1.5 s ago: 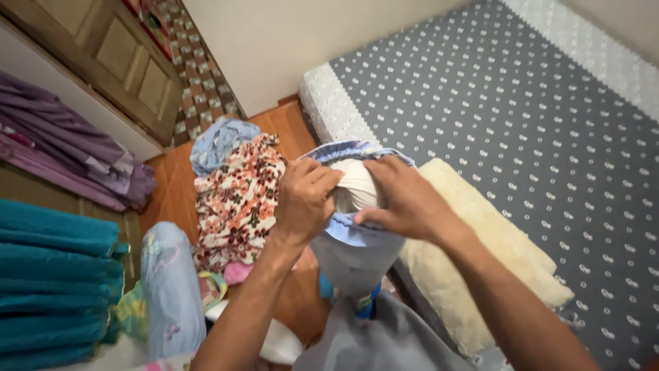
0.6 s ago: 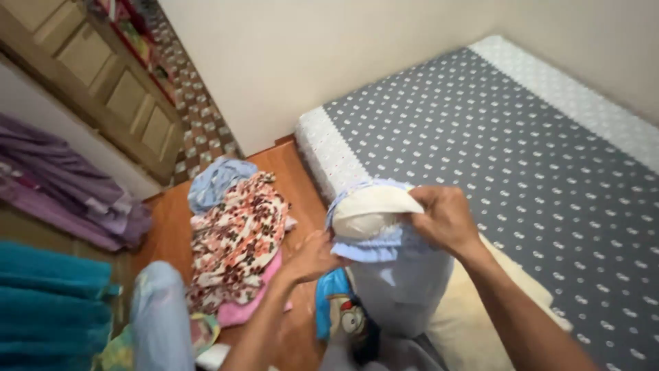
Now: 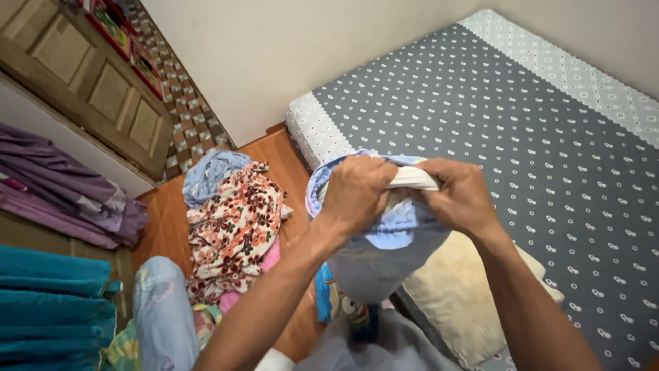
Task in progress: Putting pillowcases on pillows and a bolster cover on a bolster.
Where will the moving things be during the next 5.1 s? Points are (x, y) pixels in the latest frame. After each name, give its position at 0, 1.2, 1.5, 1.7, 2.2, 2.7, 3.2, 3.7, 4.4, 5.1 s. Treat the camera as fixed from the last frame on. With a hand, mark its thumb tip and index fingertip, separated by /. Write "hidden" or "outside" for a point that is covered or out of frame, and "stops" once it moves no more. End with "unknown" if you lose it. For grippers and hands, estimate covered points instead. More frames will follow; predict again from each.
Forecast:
cream bolster: (396, 191) (421, 180) (478, 177) (498, 191) (547, 211) (578, 154) (572, 171) (561, 132) (643, 203) (593, 149)
light blue bolster cover: (383, 253) (407, 258) (437, 259) (449, 273) (483, 266) (471, 249) (501, 220) (467, 224) (459, 286) (485, 217)
left hand: (390, 188)/(390, 180) (358, 150)/(373, 151) (383, 176)/(388, 180) (411, 181)/(415, 173) (536, 167)/(567, 152) (527, 94)/(564, 70) (593, 98)/(638, 71) (465, 176)/(471, 118) (425, 199)/(424, 204) (609, 74)/(640, 53)
right hand: (416, 187)/(409, 169) (426, 166)/(444, 162) (545, 158)/(541, 149) (555, 176)/(557, 170) (562, 190)/(612, 160) (589, 239)/(582, 251) (586, 133)/outside outside outside (654, 133)/outside

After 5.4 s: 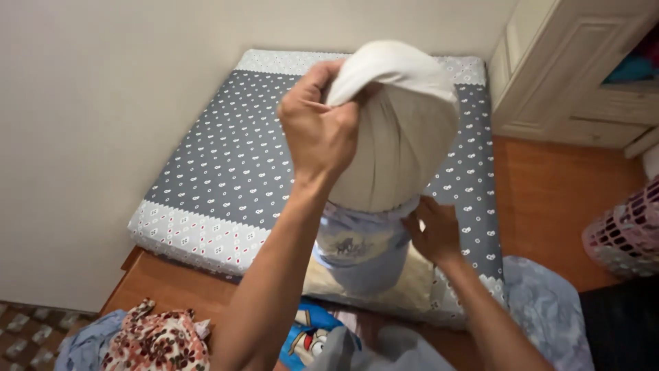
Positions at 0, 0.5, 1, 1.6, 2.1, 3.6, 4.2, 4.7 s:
cream bolster: (391, 149) (376, 190) (412, 159) (437, 135) (402, 171) (346, 149) (383, 144) (395, 150)
light blue bolster cover: (362, 247) (352, 267) (392, 242) (393, 239) (369, 271) (367, 265) (369, 264) (381, 263)
left hand: (351, 90)/(359, 63) (363, 138)/(366, 115) (377, 207)/(358, 183) (360, 206)/(358, 203) (360, 142)/(350, 119) (386, 15)/outside (345, 159)/(286, 119) (344, 172)/(341, 165)
right hand: (408, 218)/(414, 209) (367, 145)/(371, 114) (440, 73)/(440, 70) (488, 64)/(471, 66) (436, 135)/(467, 57) (392, 207)/(412, 181) (422, 133)/(432, 118) (434, 137)/(443, 124)

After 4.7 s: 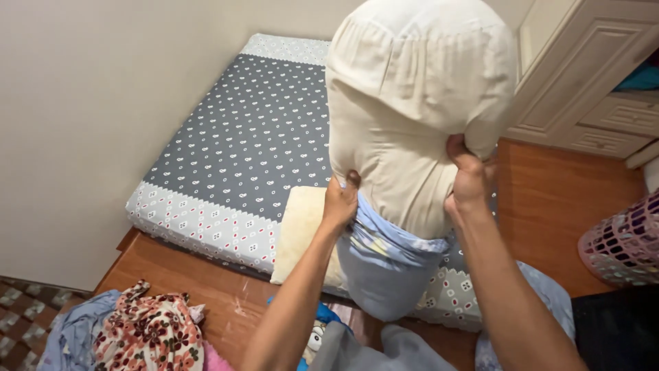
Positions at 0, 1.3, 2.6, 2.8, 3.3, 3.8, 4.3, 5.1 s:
cream bolster: (410, 149) (418, 235) (443, 235) (442, 233) (429, 225) (482, 203) (481, 189) (452, 202)
light blue bolster cover: (389, 263) (277, 240) (310, 193) (315, 181) (342, 146) (334, 199) (314, 200) (320, 248)
left hand: (355, 169)/(351, 161) (291, 215)/(293, 214) (356, 257)/(344, 248) (340, 250)/(339, 240) (314, 180)/(312, 144) (289, 177)/(288, 178) (397, 203)/(389, 161) (362, 181)/(360, 191)
right hand: (452, 137)/(462, 124) (393, 223)/(402, 217) (390, 212)/(391, 206) (397, 207)/(404, 204) (407, 201)/(425, 201) (436, 210)/(444, 207) (434, 203)/(444, 209) (415, 227)/(425, 232)

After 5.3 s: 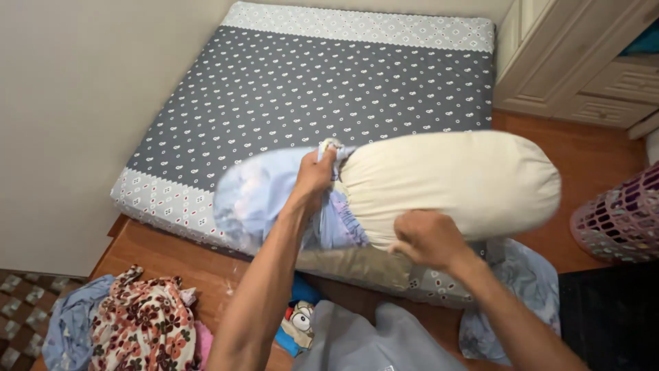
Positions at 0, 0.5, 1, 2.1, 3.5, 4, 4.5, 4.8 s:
cream bolster: (417, 191) (391, 213) (417, 210) (485, 181) (413, 203) (428, 212) (481, 190) (472, 193)
light blue bolster cover: (283, 198) (242, 158) (305, 161) (326, 191) (288, 111) (314, 135) (309, 176) (320, 171)
left hand: (334, 150)/(341, 162) (343, 152)/(358, 151) (339, 147)/(333, 123) (279, 165)/(269, 171) (260, 161)/(230, 141) (265, 144)/(270, 157) (170, 154)/(180, 157) (242, 140)/(232, 127)
right hand: (397, 236)/(404, 225) (370, 204)/(380, 154) (357, 193)/(357, 186) (454, 176)/(464, 175) (427, 200)/(441, 200) (428, 211)/(448, 212) (488, 185)/(507, 187) (468, 186)/(489, 193)

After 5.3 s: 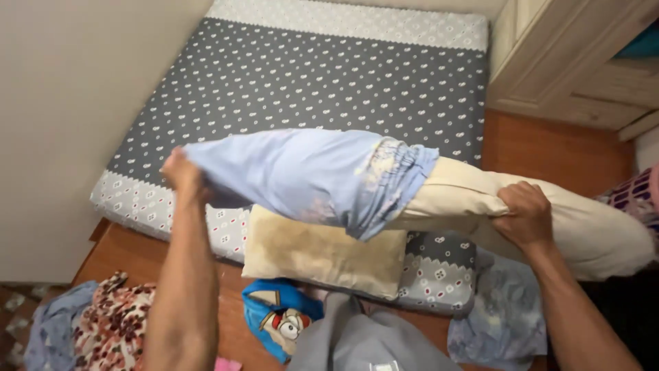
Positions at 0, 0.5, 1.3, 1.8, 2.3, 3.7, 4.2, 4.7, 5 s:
cream bolster: (479, 204) (475, 220) (459, 202) (480, 195) (452, 192) (388, 124) stops
light blue bolster cover: (314, 177) (325, 181) (272, 179) (247, 207) (289, 190) (340, 236) (446, 250) (613, 317) outside
left hand: (194, 149)/(201, 153) (307, 167)/(304, 164) (212, 166)/(210, 168) (147, 187)/(144, 191) (272, 171)/(274, 186) (333, 207)/(328, 221) (421, 229)/(427, 226) (569, 297)/(566, 279) (651, 340)/(646, 306)
right hand: (495, 209)/(501, 207) (456, 211)/(464, 213) (475, 214)/(483, 206) (525, 220)/(527, 208) (487, 211)/(499, 210) (354, 254)/(351, 204) (462, 256)/(467, 225) (610, 331)/(635, 320) outside

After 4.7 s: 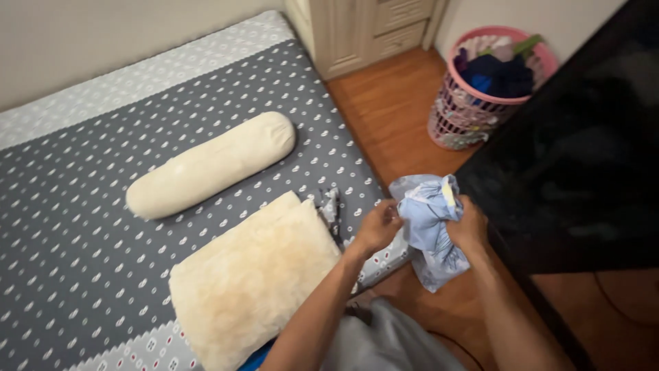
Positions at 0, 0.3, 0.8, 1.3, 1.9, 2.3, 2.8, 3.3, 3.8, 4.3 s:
light blue bolster cover: (430, 216) (478, 210) (457, 221) (428, 232) hidden hidden hidden hidden hidden hidden
left hand: (404, 220)/(397, 206) (463, 209)/(451, 185) (433, 233)/(426, 223) (326, 285)/(323, 282) outside outside outside outside outside outside
right hand: (448, 217)/(454, 197) (485, 212)/(496, 192) (462, 232)/(477, 216) (351, 265)/(344, 253) outside outside outside outside outside outside

